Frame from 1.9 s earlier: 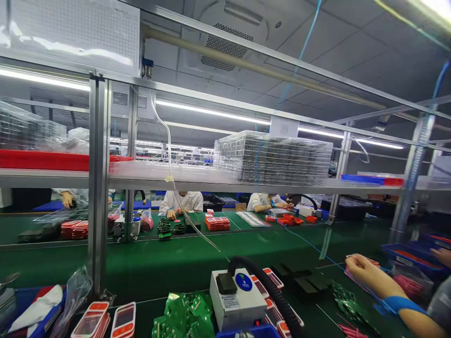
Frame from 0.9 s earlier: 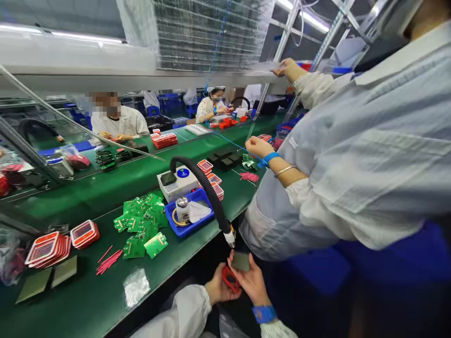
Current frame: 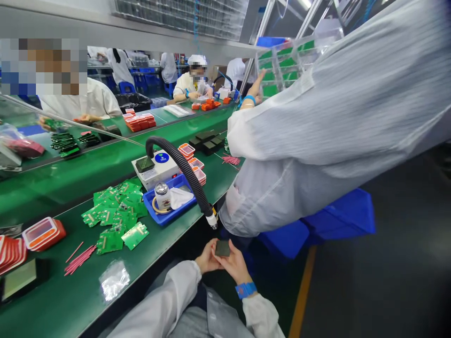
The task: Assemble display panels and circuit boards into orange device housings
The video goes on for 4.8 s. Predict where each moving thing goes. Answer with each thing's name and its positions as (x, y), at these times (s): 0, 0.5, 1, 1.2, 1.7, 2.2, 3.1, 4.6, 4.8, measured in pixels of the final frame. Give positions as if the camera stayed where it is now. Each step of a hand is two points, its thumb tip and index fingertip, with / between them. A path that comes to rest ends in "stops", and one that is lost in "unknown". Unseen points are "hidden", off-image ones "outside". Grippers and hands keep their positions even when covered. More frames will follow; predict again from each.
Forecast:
orange and white device housing: hidden hidden (214, 252) (193, 257) (91, 305) (54, 317) (48, 311) outside outside
gray display panel: (223, 248) (215, 264) (200, 279) (202, 290) (98, 295) (51, 314) (54, 309) outside outside
thin pink connector strip: hidden hidden hidden hidden hidden hidden hidden (29, 290) outside
right hand: (224, 239)/(220, 240) (222, 254)/(205, 252) (211, 270)/(189, 268) (215, 283)/(193, 271) outside/(94, 272) outside/(29, 298) (55, 337)/(56, 287) (39, 280)/(39, 287) (36, 317)/outside

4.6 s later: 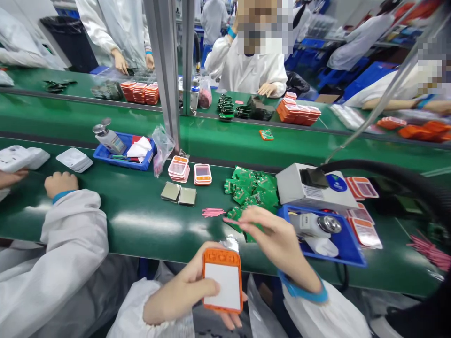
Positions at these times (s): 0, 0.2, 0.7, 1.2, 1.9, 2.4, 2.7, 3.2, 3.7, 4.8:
orange and white device housing: (223, 280) (231, 282) (235, 282) (236, 283) (232, 280) (235, 280) (231, 274) (220, 250) (221, 245) (244, 253)
gray display panel: (223, 285) (231, 289) (235, 289) (236, 290) (233, 287) (234, 287) (231, 280) (220, 255) (221, 249) hidden
thin pink connector strip: (231, 222) (241, 270) (234, 269) (234, 267) (237, 267) (239, 268) (235, 261) hidden hidden hidden
green circuit board: (257, 231) (257, 231) (257, 231) (257, 231) (257, 231) (257, 231) (257, 231) (257, 231) (256, 231) (247, 262)
left hand: (227, 286)/(231, 256) (237, 290)/(239, 262) (235, 295)/(241, 262) (240, 283)/(243, 265) (232, 260)/(239, 263) (234, 266)/(239, 270) (233, 259)/(236, 262) (224, 237)/(221, 238) (221, 235)/(225, 232) (243, 263)/(249, 237)
right hand: (241, 222)/(239, 227) (263, 268)/(259, 279) (264, 274)/(254, 279) (261, 275)/(252, 280) (261, 279)/(252, 281) (257, 275)/(251, 278) (251, 272)/(245, 267) (240, 264)/(234, 248) (247, 231)/(263, 217) (250, 284)/(258, 254)

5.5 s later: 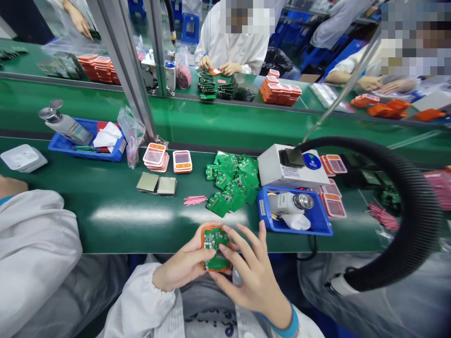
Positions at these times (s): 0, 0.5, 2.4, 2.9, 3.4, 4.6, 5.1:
orange and white device housing: (216, 249) (217, 256) (241, 243) (261, 234) (265, 243) (136, 80) (177, 97)
gray display panel: hidden hidden (245, 244) (259, 238) (266, 245) hidden hidden
green circuit board: (216, 250) (217, 258) hidden hidden hidden (161, 95) (180, 99)
left hand: (216, 252)/(220, 226) (213, 278)/(223, 230) unknown
right hand: (216, 266)/(218, 249) (217, 287)/(216, 251) (237, 241)/(198, 229) (277, 232)/(227, 230) (289, 243)/(226, 232) (212, 148)/(218, 140) (194, 119)/(196, 116)

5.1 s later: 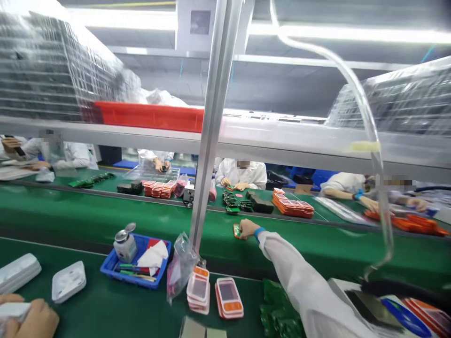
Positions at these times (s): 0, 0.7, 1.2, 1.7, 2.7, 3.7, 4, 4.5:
orange and white device housing: (238, 230) (276, 263) stops
green circuit board: (238, 230) (277, 263) stops
right hand: (237, 236)/(238, 232) (253, 277)/(255, 273) outside outside outside outside outside outside

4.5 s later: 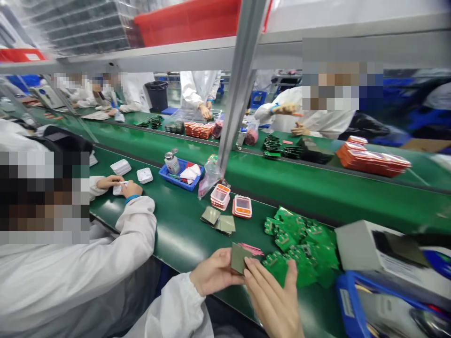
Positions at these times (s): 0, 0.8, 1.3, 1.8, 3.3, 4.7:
gray display panel: (240, 259) (258, 291) (259, 294) (258, 295) (254, 285) (247, 281)
left hand: (232, 257)/(243, 253) (249, 288)/(256, 265) (251, 296)/(256, 265) (251, 295)/(260, 274) (236, 277)/(258, 264) (226, 282)/(251, 261)
right hand: (251, 281)/(243, 276) (265, 276)/(260, 279) (266, 278)/(258, 280) (267, 277)/(264, 282) (334, 307)/outside (283, 301)/(279, 306)

